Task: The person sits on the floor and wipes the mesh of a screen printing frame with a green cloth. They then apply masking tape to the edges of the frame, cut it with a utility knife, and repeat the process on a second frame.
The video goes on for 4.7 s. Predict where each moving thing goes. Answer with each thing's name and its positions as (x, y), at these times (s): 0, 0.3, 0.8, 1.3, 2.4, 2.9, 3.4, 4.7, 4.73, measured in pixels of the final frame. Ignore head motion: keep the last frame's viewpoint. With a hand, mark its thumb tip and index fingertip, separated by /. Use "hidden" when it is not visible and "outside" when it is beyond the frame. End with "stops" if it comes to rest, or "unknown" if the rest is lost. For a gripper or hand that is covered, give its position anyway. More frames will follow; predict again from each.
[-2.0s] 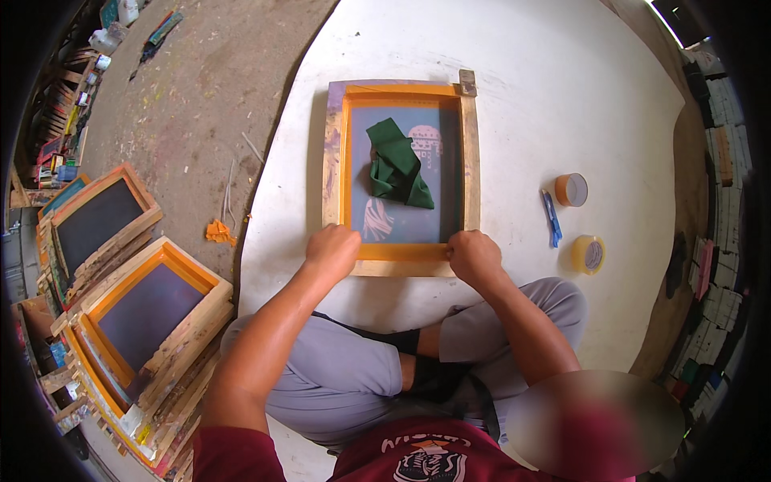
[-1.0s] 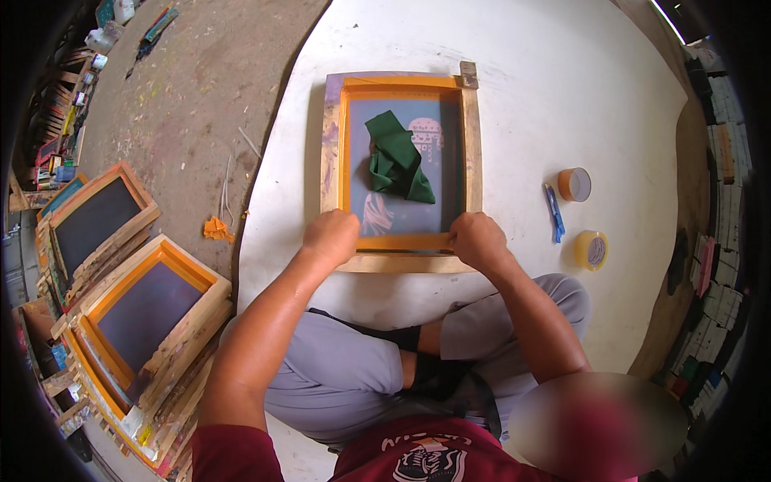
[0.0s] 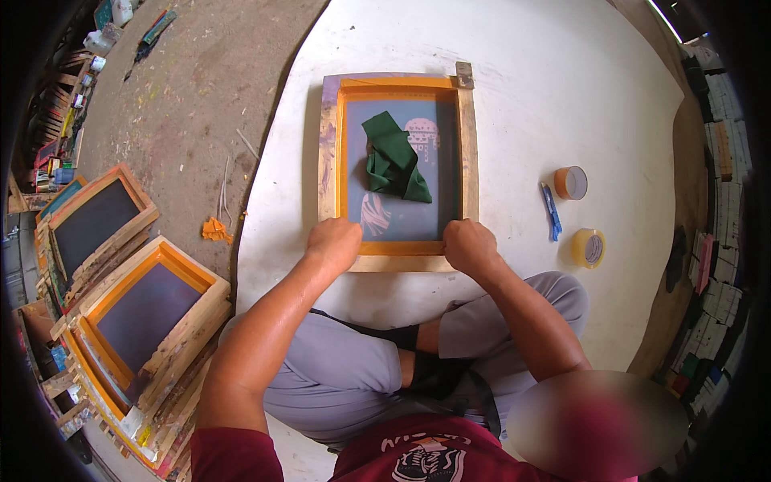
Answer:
green cloth: (394, 160) (394, 160) (394, 160) (394, 160) (394, 160) (394, 160) (397, 158) (379, 220) (377, 216)
left hand: (343, 246)/(344, 246) (343, 245)/(344, 244) (345, 246)/(345, 245) (345, 243)/(347, 243) (381, 268)/(376, 246) (361, 269)/(355, 248) (333, 244)/(321, 230) (340, 257)/(333, 256) (339, 256)/(333, 254)
right hand: (457, 243)/(454, 246) (457, 242)/(454, 244) (455, 243)/(455, 244) (454, 241)/(452, 243) (418, 275)/(417, 244) (432, 259)/(438, 242) (420, 185)/(426, 173) (377, 244)/(377, 242) (370, 252)/(369, 250)

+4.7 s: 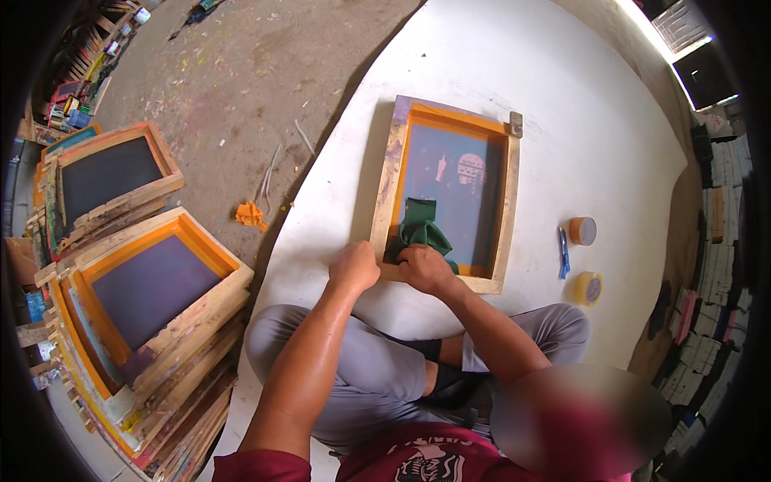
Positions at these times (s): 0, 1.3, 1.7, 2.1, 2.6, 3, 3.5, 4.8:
green cloth: (420, 233) (424, 226) (416, 237) (411, 241) (410, 239) (411, 238) (475, 245) (472, 244)
left hand: (373, 264)/(366, 261) (380, 268)/(367, 260) (376, 264)/(368, 261) (376, 262)/(367, 259) (378, 256)/(365, 262) (378, 253)/(366, 255) (381, 249)/(364, 257) (379, 248)/(366, 243)
right hand: (403, 265)/(401, 263) (448, 230)/(445, 226) (406, 268)/(404, 260) (393, 276)/(390, 269) (392, 265)/(393, 262) (390, 265)/(393, 263) (447, 268)/(457, 273) (453, 278)/(476, 277)

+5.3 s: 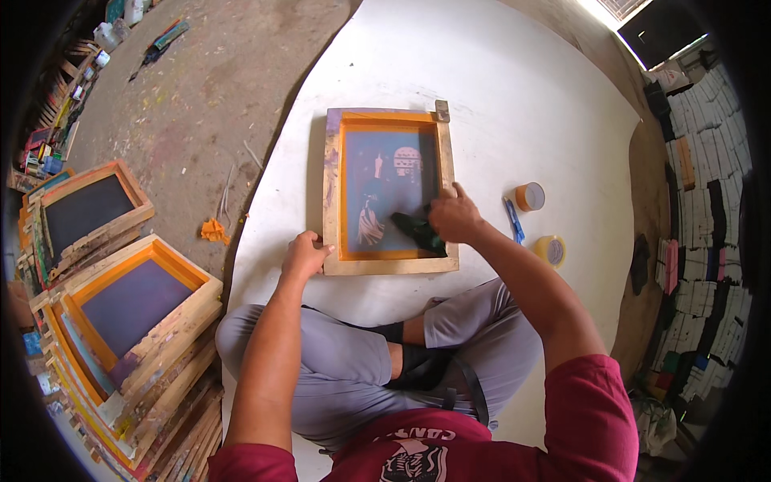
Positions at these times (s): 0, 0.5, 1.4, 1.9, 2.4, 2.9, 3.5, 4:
green cloth: (419, 229) (408, 232) (415, 224) (416, 228) (408, 228) (402, 231) (364, 231) (396, 234)
right hand: (442, 226)/(442, 227) (444, 250)/(442, 252) (437, 212)/(439, 211) (447, 216)/(447, 214) (434, 228)/(428, 226) (419, 254)/(416, 254) (350, 270)/(356, 266) (399, 260)/(410, 259)

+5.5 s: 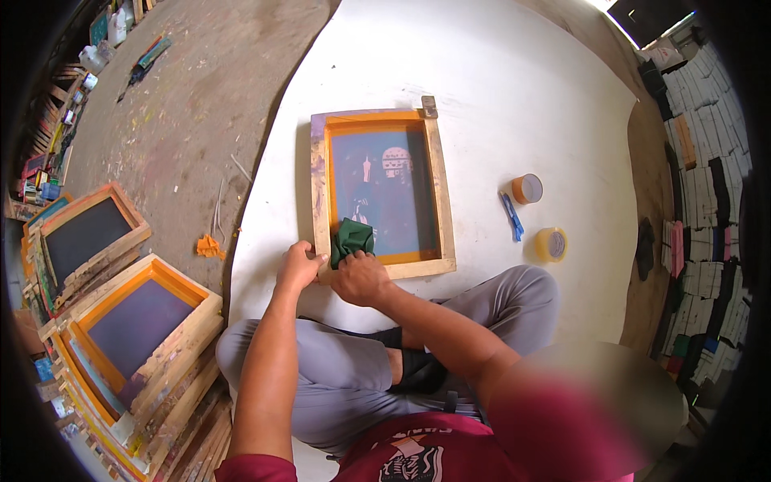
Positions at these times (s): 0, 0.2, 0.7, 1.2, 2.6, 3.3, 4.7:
green cloth: (352, 241) (383, 241) (360, 242) (346, 236) (380, 216) stops
orange-brown tape roll: (526, 189) (526, 189) (526, 189) (526, 189) (526, 189) (526, 189) (474, 168)
left hand: (324, 255)/(315, 255) (323, 258)/(313, 258) (326, 256)/(315, 256) (322, 255)/(310, 250) (329, 248)/(300, 237) (320, 245)/(295, 227) (319, 225)/(312, 213)
right hand: (335, 279)/(350, 274) (387, 261)/(404, 270) (361, 269)/(377, 269) (339, 262)/(346, 259) (399, 251)/(383, 227) (384, 268)/(384, 249) (480, 189)/(482, 182)

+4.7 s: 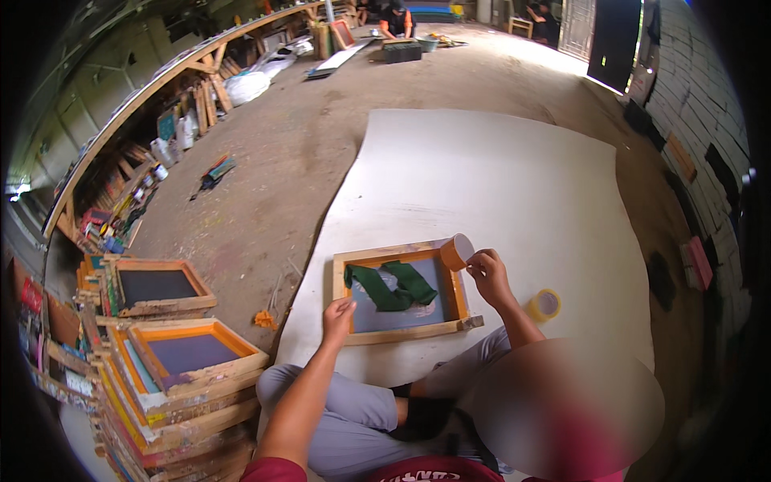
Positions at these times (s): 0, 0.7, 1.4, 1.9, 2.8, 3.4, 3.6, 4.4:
orange-brown tape roll: (457, 252) (382, 284) (386, 286) (398, 308) (405, 301) (395, 304) (395, 304) (458, 291)
left hand: (355, 303)/(351, 297) (366, 275)/(371, 267) (371, 277)/(374, 271) (375, 288)/(374, 279) (393, 284)/(390, 285) (370, 291)/(367, 293) (368, 294)/(366, 298) (324, 296)/(325, 299)
right hand: (470, 269)/(470, 263) (404, 309)/(403, 277) (404, 298)/(407, 287) (399, 297)/(404, 292) (404, 318)/(420, 293) (400, 314)/(403, 288) (395, 316)/(397, 289) (451, 305)/(448, 281)

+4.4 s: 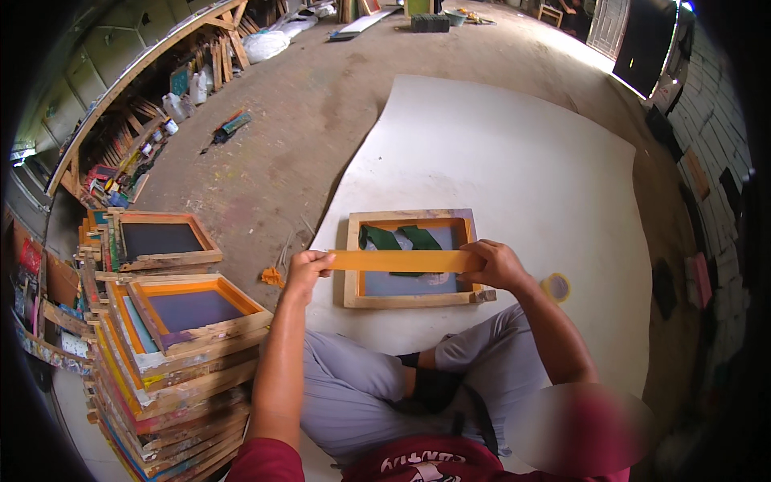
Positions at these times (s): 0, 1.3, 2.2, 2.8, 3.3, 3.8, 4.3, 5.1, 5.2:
orange-brown tape roll: (475, 260) (486, 308) (498, 262) (500, 278) (505, 271) (500, 270) stops
left hand: (332, 256)/(333, 259) (349, 302)/(348, 305) (361, 293)/(359, 299) (358, 293)/(355, 298) stops
right hand: (465, 275)/(464, 249) (483, 317)/(481, 310) (491, 270)/(495, 256) (492, 279)/(498, 267) (499, 275)/(498, 265) (498, 271)/(494, 267) (484, 291)/(486, 253) (517, 275)/(524, 271) (520, 275)/(527, 271)

